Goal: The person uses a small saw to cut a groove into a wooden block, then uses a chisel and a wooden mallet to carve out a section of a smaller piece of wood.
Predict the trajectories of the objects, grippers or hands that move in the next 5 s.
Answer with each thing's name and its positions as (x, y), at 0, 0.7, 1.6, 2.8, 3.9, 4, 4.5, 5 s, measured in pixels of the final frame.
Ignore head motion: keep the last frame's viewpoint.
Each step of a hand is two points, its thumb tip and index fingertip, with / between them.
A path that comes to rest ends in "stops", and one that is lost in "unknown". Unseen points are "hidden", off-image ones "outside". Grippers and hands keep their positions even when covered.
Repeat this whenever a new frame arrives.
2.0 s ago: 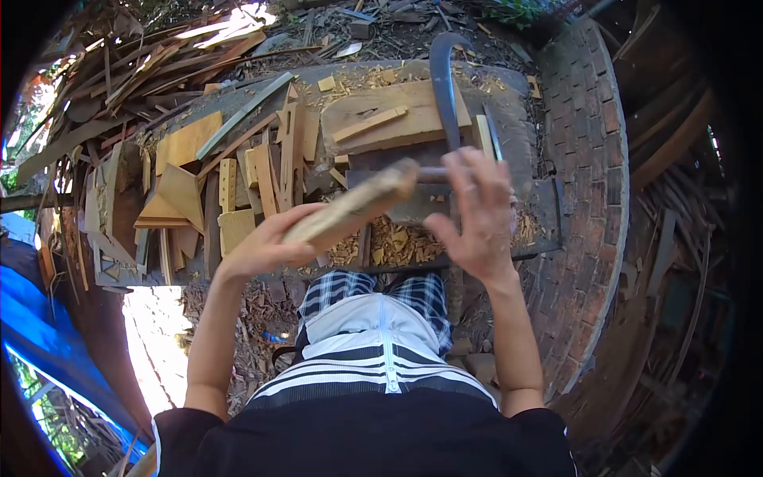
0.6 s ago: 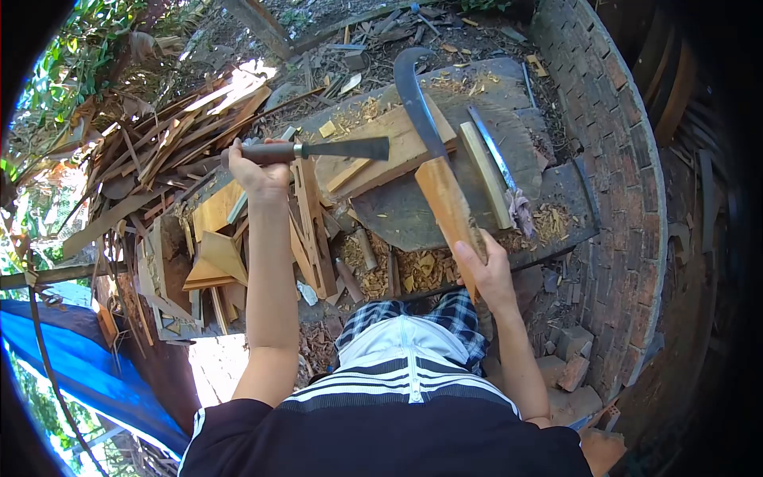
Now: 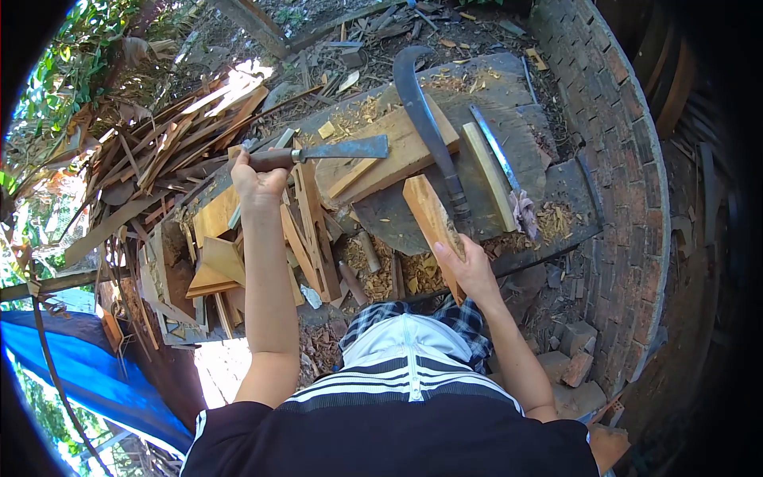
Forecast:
rough wooden mallet block: (436, 229) (436, 229) (434, 227) (405, 87) (228, 138) (258, 162) (364, 86) (411, 181)
wooden-handled chisel: (300, 155) (293, 151) (306, 165) (311, 144) (293, 154) (301, 159) (305, 145) (295, 141)
left hand: (242, 149)/(253, 151) (229, 134)/(228, 142) (232, 152)/(237, 161) (338, 107)/(328, 120) (347, 128)/(323, 124) (342, 128)/(325, 121) (342, 121)/(331, 125) (307, 116)/(299, 109)
right hand: (438, 246)/(444, 245) (438, 250)/(447, 243) (438, 254)/(450, 241) (425, 154)/(439, 70) (297, 194)/(252, 111) (305, 194)/(262, 112) (386, 142)/(399, 83) (414, 206)/(424, 186)

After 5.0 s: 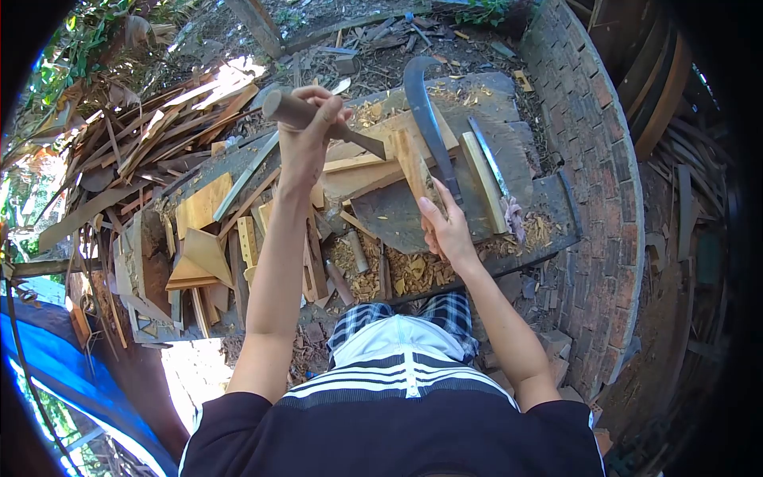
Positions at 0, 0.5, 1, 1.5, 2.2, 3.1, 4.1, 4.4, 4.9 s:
wooden-handled chisel: (324, 123) (332, 135) (295, 157) (329, 149) (357, 159) (395, 176) (302, 170) (295, 152) (303, 143)
small narrow wooden strip: (355, 161) (355, 161) (355, 161) (355, 161) (355, 161) (355, 161) (347, 176) stops
left hand: (337, 102)/(327, 95) (357, 125)/(345, 113) (253, 140)/(250, 142) (320, 119)/(317, 118) (396, 135)/(385, 133) (440, 168)/(428, 151) (247, 149)/(262, 152) (239, 127)/(253, 132) (261, 104)/(269, 116)
right hand: (422, 201)/(427, 185) (420, 210)/(432, 183) (426, 204)/(421, 194) (428, 204)/(423, 193) (428, 203)/(426, 189) (463, 230)/(497, 163) (420, 205)/(431, 165) stops

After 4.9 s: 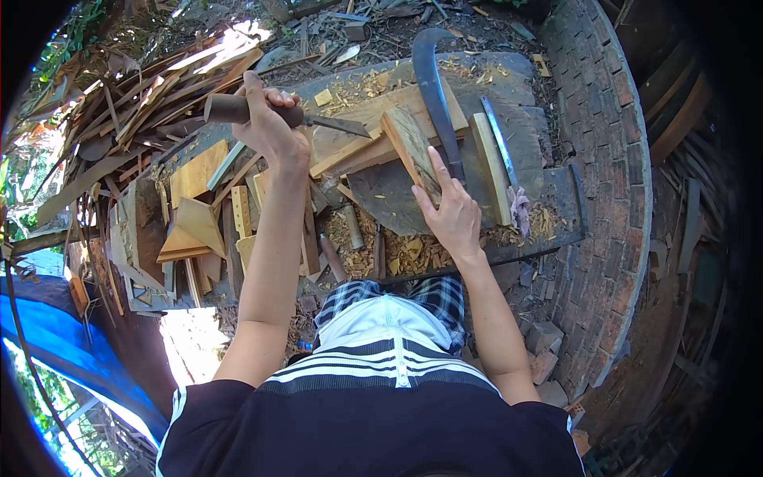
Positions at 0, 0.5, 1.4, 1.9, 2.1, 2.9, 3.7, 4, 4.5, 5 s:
rough wooden mallet block: (412, 155) (413, 155) (412, 155) (412, 155) (418, 149) (399, 21) (439, 54) (399, 161) (411, 163) (404, 161)
wooden-handled chisel: (293, 117) (297, 117) (301, 112) (313, 110) (319, 92) (376, 81) (370, 78) (302, 111) (295, 128) (292, 132)
small narrow wooden strip: (346, 151) (346, 149) (348, 147) (350, 147) (347, 150) (318, 176) stops
left hand: (247, 75)/(256, 86) (252, 75)/(260, 86) (270, 65)/(273, 72) (308, 64)/(303, 69) (343, 61)/(333, 70) (398, 80)/(377, 65) (402, 74)/(382, 64) (336, 83)/(322, 94) (284, 91)/(280, 104) (275, 91)/(275, 106)
right hand: (418, 191)/(434, 148) (418, 191)/(433, 149) (417, 191)/(433, 149) (418, 193)/(432, 151) (420, 184)/(439, 143) (391, 106)/outside (428, 128)/(451, 26) (408, 194)/(424, 154) (423, 178)/(427, 159) (419, 172)/(415, 159)

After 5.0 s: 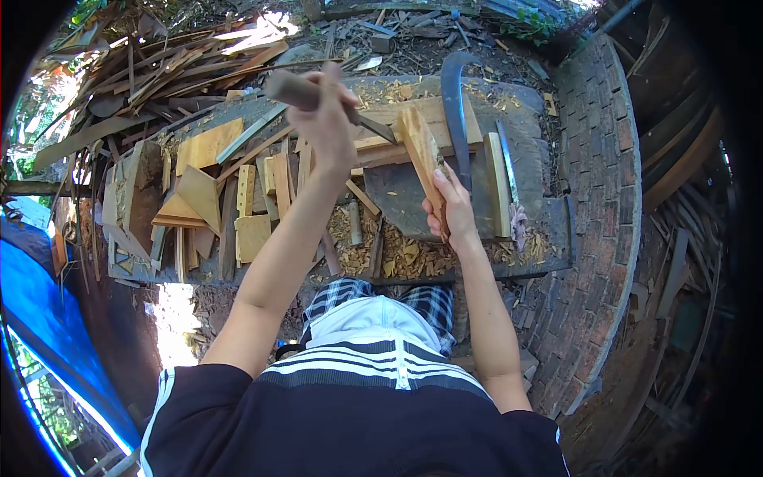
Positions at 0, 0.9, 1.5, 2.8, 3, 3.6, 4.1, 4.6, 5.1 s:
rough wooden mallet block: (424, 161) (426, 159) (427, 162) (434, 51) (527, 74) (466, 182) (551, 216) (550, 210) (576, 38)
wooden-handled chisel: (337, 107) (347, 92) (389, 42) (416, 77) (412, 67) (396, 79) (398, 79) (395, 69) (396, 65)
long-handled curved billhook: (463, 163) (463, 163) (463, 163) (463, 163) (463, 163) (484, 150) (564, 210) (550, 169) (553, 177)
left hand: (332, 66)/(328, 81) (337, 47)/(331, 59) (415, 34)/(402, 44) (447, 72)/(429, 69) (441, 67)/(422, 62) (428, 60)/(410, 70) (425, 57)/(407, 64) (423, 49)/(408, 59) (429, 60)/(413, 69)
right hand: (438, 171)/(433, 162) (442, 175)/(433, 166) (440, 175)/(432, 167) (454, 100)/(474, 24) (490, 124)/(506, 98) (468, 233)/(472, 212) (543, 237)/(543, 234) (542, 234)/(547, 231) (538, 68)/outside

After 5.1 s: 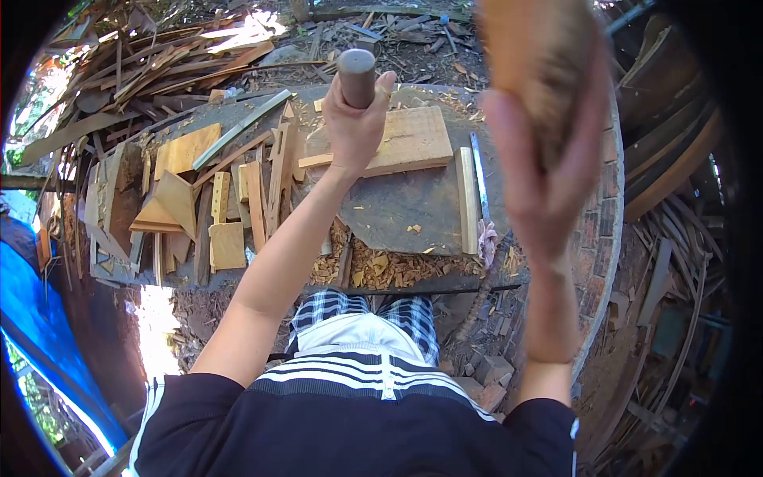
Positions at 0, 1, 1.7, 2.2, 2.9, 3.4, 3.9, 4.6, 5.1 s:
rough wooden mallet block: (540, 66) (462, 80) (400, 168) (405, 168) (404, 171) (435, 110) (480, 42) (390, 68) (403, 96)
wooden-handled chisel: (358, 83) (351, 93) (302, 107) (311, 101) (324, 84) (351, 63) (361, 82) (367, 105) (360, 114)
left hand: (392, 78)/(376, 88) (391, 92)/(374, 98) (280, 60)/(281, 78) (293, 54)/(290, 71) (330, 44)/(321, 62) (383, 56)/(366, 71) (390, 89)/(379, 72) (404, 102)/(392, 81) (404, 112)/(389, 92)
right hand: (488, 103)/(567, 16) (451, 114)/(480, 53) (401, 202)/(417, 168) (409, 198)/(417, 172) (407, 200)/(416, 173) (437, 153)/(451, 126) (410, 46)/outside (409, 128)/(415, 59) (412, 148)/(439, 61)

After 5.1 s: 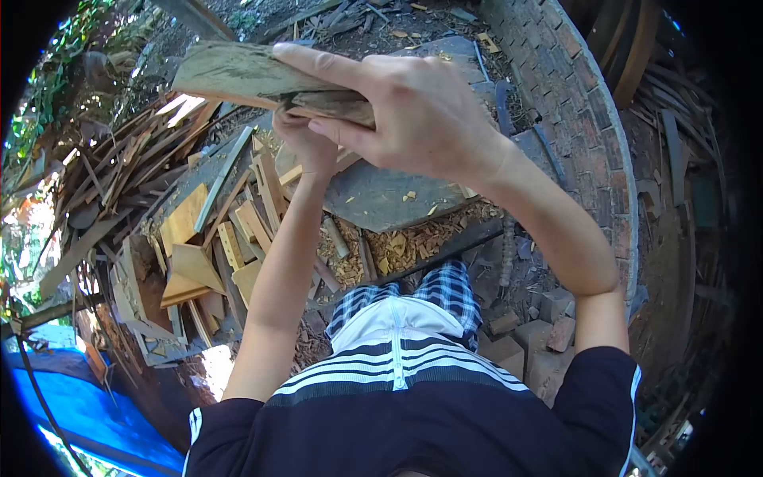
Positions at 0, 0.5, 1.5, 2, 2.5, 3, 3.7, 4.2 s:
rough wooden mallet block: (277, 83) (370, 153) (373, 157) (373, 160) (372, 160) (413, 44) (226, 75) (243, 88)
wooden-handled chisel: (293, 117) (281, 119) (291, 157) (248, 144) (279, 137) (335, 149) (302, 123) (281, 125)
left hand: (331, 94)/(308, 85) (297, 86)/(286, 104) (324, 122)/(307, 133) (235, 109)/(241, 123) (286, 102)/(284, 116) (365, 124)/(346, 138) (331, 121)/(317, 114) (327, 115)/(319, 103)
right hand: (311, 121)/(290, 38) (395, 189)/(387, 145) (393, 190)/(390, 144) (391, 191)/(391, 147) (389, 192)/(389, 147) (400, 89)/(427, 6) (295, 158)/(276, 28) (313, 174)/(280, 83)

